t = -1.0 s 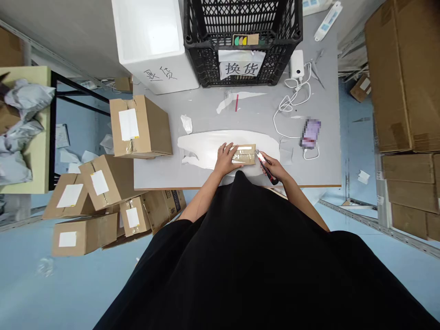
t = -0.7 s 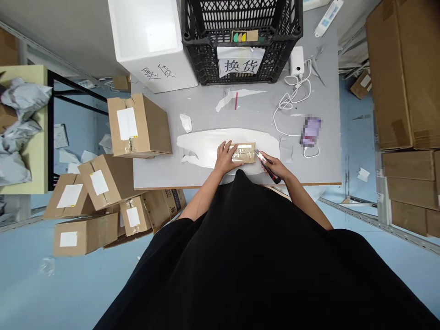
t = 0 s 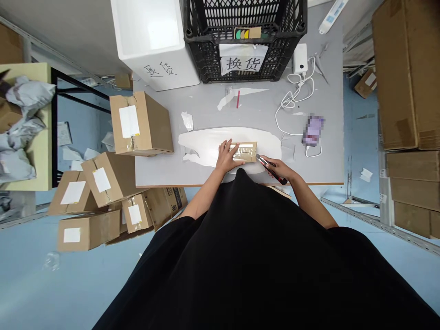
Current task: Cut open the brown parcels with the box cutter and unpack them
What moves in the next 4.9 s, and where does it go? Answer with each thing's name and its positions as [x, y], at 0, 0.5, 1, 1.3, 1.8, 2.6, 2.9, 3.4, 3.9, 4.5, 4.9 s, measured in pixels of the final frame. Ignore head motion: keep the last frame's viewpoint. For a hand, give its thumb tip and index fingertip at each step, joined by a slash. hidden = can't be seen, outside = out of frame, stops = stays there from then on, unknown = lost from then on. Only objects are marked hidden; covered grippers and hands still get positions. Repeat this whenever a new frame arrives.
small brown taped parcel: [244, 152] [242, 149] [230, 156] [231, 156] [230, 154] [228, 154] [229, 156] [230, 158] [233, 158] stops
red and black box cutter: [272, 171] [274, 173] [266, 174] [261, 171] [254, 161] [250, 164] [250, 164] [250, 164] [256, 162] [258, 168] [260, 168]
left hand: [244, 164]/[239, 144] [244, 160]/[233, 143] [226, 160]/[240, 154] [222, 157]/[237, 148] [221, 154]/[222, 148] [221, 156]/[219, 147] [227, 165]/[211, 156] [225, 169]/[214, 164] [227, 171]/[226, 148] [234, 170]/[236, 149] [234, 170]/[236, 149]
right hand: [264, 165]/[260, 156] [268, 167]/[265, 157] [262, 168]/[261, 158] [258, 164]/[258, 155] [254, 160]/[258, 159] [239, 151]/[238, 148] [235, 145]/[231, 148] [236, 143]/[233, 144] [256, 164]/[260, 162] [255, 166]/[254, 155] [255, 165]/[254, 155]

